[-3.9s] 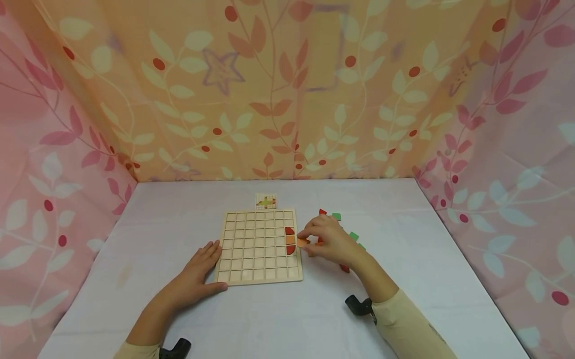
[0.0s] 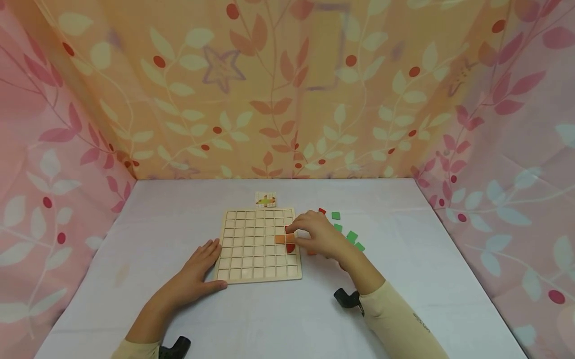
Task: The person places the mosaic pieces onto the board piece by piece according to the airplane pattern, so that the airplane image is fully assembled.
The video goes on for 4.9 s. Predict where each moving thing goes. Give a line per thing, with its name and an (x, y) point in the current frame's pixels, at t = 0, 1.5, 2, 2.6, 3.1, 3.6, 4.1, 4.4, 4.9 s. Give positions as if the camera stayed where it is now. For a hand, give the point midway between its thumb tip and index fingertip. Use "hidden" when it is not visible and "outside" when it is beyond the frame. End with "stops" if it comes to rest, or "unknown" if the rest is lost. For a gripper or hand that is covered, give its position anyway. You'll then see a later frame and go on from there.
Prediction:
orange square tile: (312, 252) (312, 252) (312, 251) (312, 251) (311, 251) (307, 252) (304, 249) (298, 247) (286, 245)
right hand: (289, 237) (312, 249) (309, 253) (308, 254) (307, 254) (304, 253) (301, 250) (294, 248) (282, 247)

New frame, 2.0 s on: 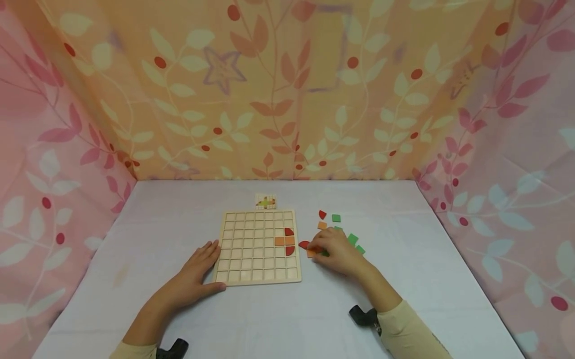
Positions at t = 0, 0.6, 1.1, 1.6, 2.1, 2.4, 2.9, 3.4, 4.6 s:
orange square tile: (312, 253) (311, 254) (310, 254) (307, 254) (304, 251) (298, 249) (286, 248) (280, 249) (278, 252)
right hand: (308, 256) (307, 256) (307, 256) (303, 256) (300, 252) (294, 250) (281, 249) (275, 251) (273, 253)

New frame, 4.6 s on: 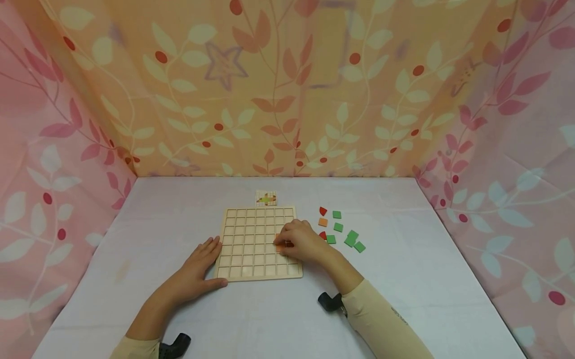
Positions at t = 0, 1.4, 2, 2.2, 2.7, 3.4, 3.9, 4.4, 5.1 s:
green square tile: (331, 239) (331, 239) (331, 239) (331, 239) (331, 240) (332, 240) (332, 238) (328, 233) (305, 228)
right hand: (274, 250) (321, 237) (335, 239) (335, 240) (332, 241) (329, 243) (332, 240) (326, 235) (304, 230)

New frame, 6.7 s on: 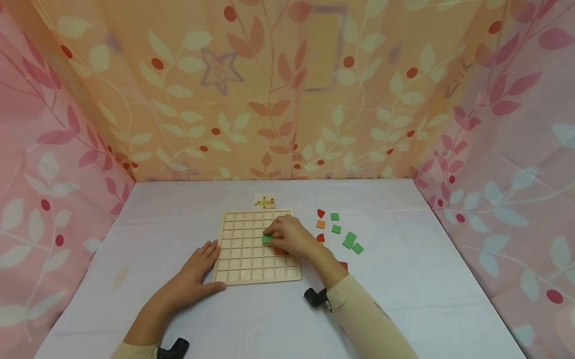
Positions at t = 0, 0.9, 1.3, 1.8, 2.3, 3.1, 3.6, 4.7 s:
right hand: (263, 239) (263, 243) (264, 242) (283, 237) (326, 238) (357, 242) (360, 246) (357, 251)

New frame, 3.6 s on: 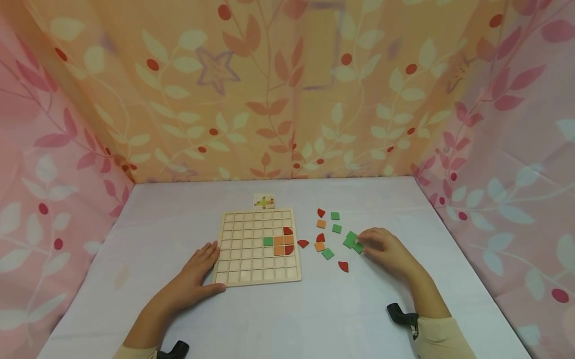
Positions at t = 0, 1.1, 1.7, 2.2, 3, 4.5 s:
green square tile: (358, 248) (358, 249) (359, 250) (357, 247) (347, 241) (279, 246)
right hand: (360, 246) (358, 251) (360, 253) (359, 248) (346, 244) (276, 248)

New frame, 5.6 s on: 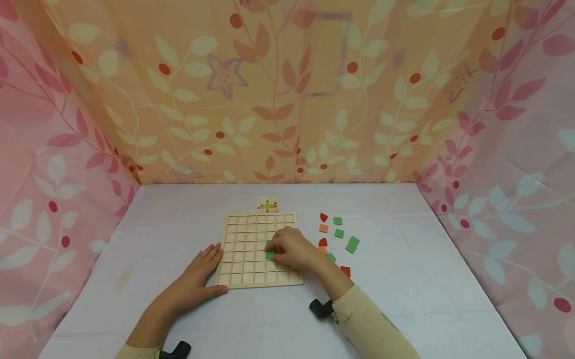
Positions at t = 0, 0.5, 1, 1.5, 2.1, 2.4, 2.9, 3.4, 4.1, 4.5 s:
right hand: (267, 256) (266, 257) (268, 254) (295, 242) (332, 238) (340, 238) (349, 245) (350, 250) stops

